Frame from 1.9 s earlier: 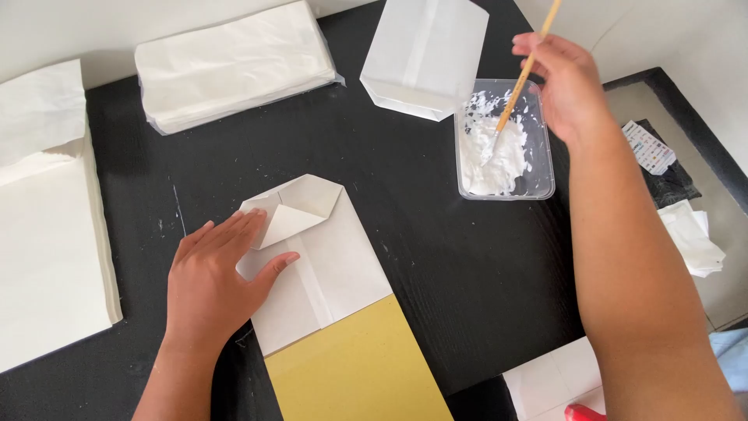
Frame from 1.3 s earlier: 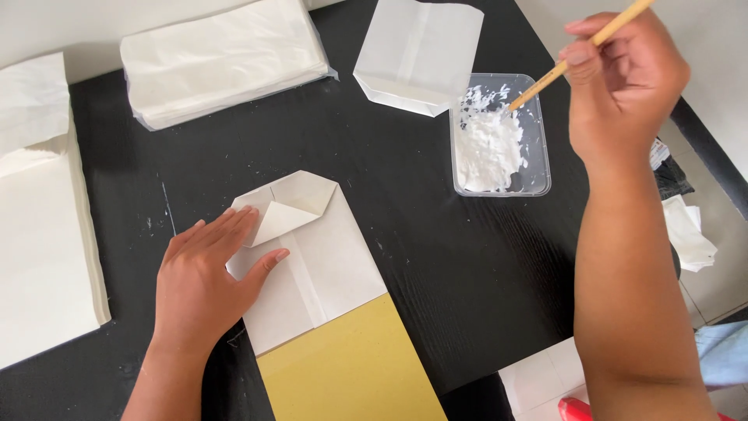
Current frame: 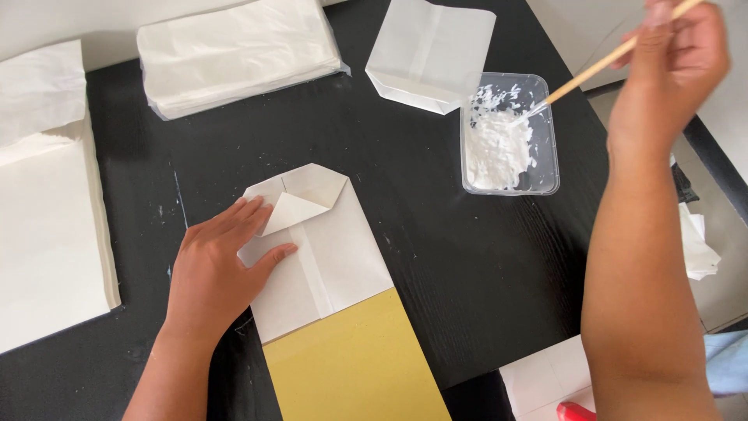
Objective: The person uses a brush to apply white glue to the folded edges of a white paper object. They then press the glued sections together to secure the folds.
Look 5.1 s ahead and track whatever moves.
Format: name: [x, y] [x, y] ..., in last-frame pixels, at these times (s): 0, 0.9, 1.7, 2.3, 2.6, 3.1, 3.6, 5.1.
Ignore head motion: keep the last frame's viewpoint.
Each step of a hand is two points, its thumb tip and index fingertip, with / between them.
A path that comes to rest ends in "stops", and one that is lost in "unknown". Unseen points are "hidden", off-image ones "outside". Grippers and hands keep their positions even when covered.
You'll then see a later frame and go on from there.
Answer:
wooden glue brush: [608, 61] [599, 48] [604, 52] [582, 59] [578, 61] [615, 48] [588, 66] [598, 62]
folded white paper bag with yellow card insert: [327, 289] [327, 289] [327, 289] [327, 289] [327, 289] [324, 312] stops
left hand: [290, 251]/[269, 210] [291, 252]/[269, 208] [290, 251]/[269, 209] [289, 253]/[268, 207] [289, 251]/[268, 207] [305, 271]/[296, 222] [320, 274]/[311, 228] [319, 273]/[311, 228]
right hand: [652, 7]/[641, 23] [603, 23]/[611, 41] [629, 10]/[630, 37] [592, 29]/[596, 42] [591, 26]/[596, 43] [661, 4]/[639, 43] [631, 19]/[624, 28] [615, 20]/[615, 33]

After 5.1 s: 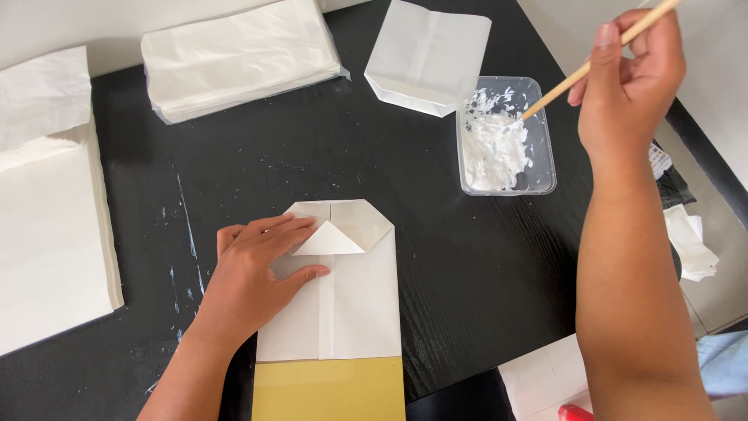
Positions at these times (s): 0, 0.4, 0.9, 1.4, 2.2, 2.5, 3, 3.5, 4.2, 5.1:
wooden glue brush: [594, 63] [575, 62] [619, 58] [538, 82] [404, 167] [388, 182] [385, 187] [385, 191] [389, 202] [393, 210]
left hand: [323, 271]/[315, 226] [323, 271]/[316, 227] [324, 267]/[318, 225] [331, 262]/[322, 229] [379, 321]/[338, 265] [391, 331]/[337, 267] [393, 334]/[337, 270] [393, 333]/[339, 270] stops
right hand: [610, 22]/[610, 35] [565, 43]/[568, 52] [678, 10]/[661, 27] [596, 37]/[581, 36] [417, 145]/[420, 141] [386, 180]/[391, 174] [376, 192]/[379, 184] [374, 196]/[375, 191] [379, 203]/[377, 196] [382, 214]/[378, 205]

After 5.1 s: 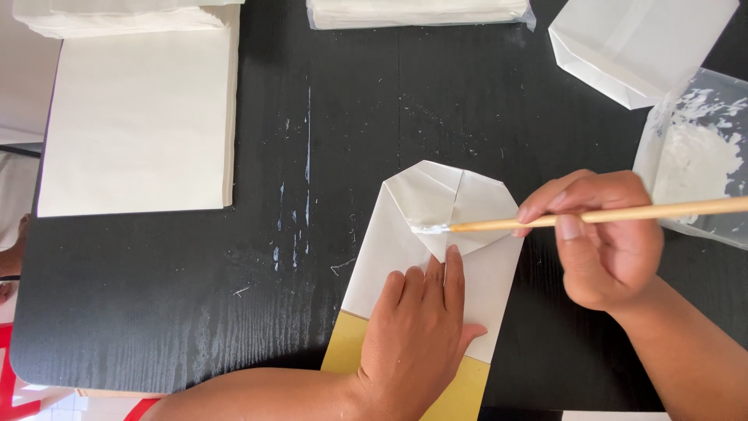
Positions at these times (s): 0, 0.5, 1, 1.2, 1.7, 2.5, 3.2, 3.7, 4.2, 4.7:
wooden glue brush: [584, 218] [580, 185] [582, 209] [593, 224] [594, 242] [606, 237] [591, 212] [578, 237] [594, 242] [595, 300]
left hand: [483, 330]/[452, 250] [483, 332]/[454, 251] [482, 329]/[452, 250] [483, 330]/[452, 250] [481, 327]/[452, 248] [484, 334]/[452, 252] [422, 237]/[427, 215] [435, 235]/[428, 214] [421, 237]/[425, 209] [418, 236]/[425, 211]
right hand: [563, 217]/[564, 205] [562, 183]/[575, 179] [554, 211]/[564, 202] [574, 224]/[582, 211] [583, 234]/[585, 230] [621, 228]/[632, 218] [603, 203]/[616, 192] [555, 237]/[564, 221] [587, 234]/[583, 231] [603, 306]/[603, 306]

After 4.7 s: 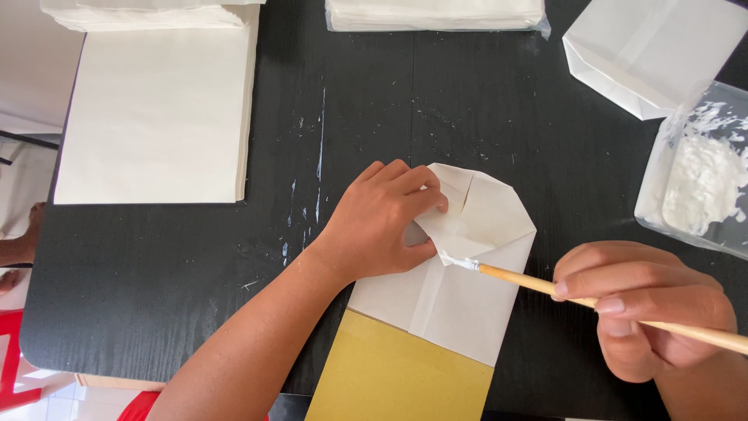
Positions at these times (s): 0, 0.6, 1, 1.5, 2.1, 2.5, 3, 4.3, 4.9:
wooden glue brush: [608, 305] [619, 256] [619, 256] [595, 246] [602, 279] [612, 302] [624, 262] [629, 278] [626, 167]
left hand: [429, 237]/[437, 212] [436, 239]/[446, 240] [440, 243]/[445, 239] [436, 243]/[452, 200] [441, 248]/[451, 198] [439, 246]/[450, 198] [448, 248]/[461, 245] [451, 258]/[459, 256] [451, 257]/[459, 257]
right hand: [616, 311]/[616, 311] [631, 241]/[631, 236] [651, 242]/[657, 234] [573, 243]/[577, 229] [606, 277]/[597, 272] [635, 313]/[626, 309] [644, 254]/[645, 240] [636, 269]/[638, 264] [589, 160]/[602, 165]

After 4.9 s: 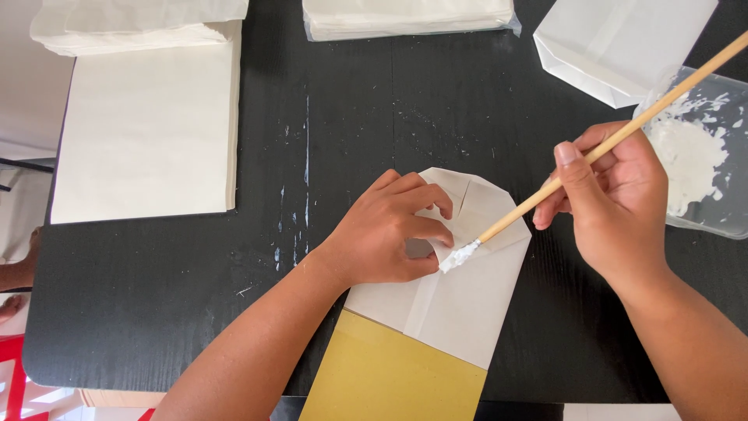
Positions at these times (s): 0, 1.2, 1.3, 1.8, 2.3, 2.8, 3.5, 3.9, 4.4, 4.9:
wooden glue brush: [596, 153] [738, 171] outside outside outside [654, 156] [635, 160] [638, 168] [640, 169] [655, 166]
right hand: [561, 149]/[574, 153] outside/[747, 182] unknown

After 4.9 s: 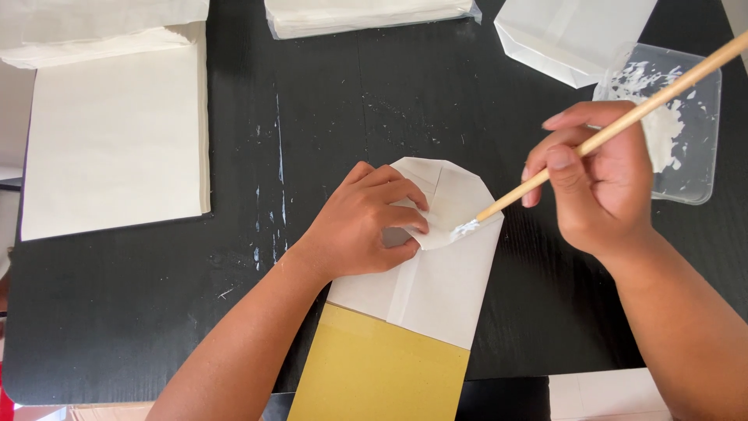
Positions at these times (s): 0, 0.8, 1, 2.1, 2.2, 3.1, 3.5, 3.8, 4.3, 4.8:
wooden glue brush: [602, 137] [589, 143] [596, 150] [612, 148] [601, 155] [579, 163] [576, 169] [583, 172] [594, 163] outside
left hand: [416, 239]/[420, 236] [412, 239]/[420, 237] [414, 241]/[420, 236] [415, 240]/[418, 238] [415, 240]/[419, 237] [407, 234]/[424, 202] [403, 238]/[424, 197] [401, 238]/[425, 200] [405, 237]/[425, 202] [398, 234]/[422, 198]
right hand: [555, 149]/[557, 129] [540, 163]/[540, 142] [558, 159]/[559, 138] [591, 139]/[590, 119] [594, 143]/[594, 122] [553, 168]/[564, 146] [544, 177]/[546, 155] [556, 180]/[556, 159] [591, 148]/[589, 134] outside

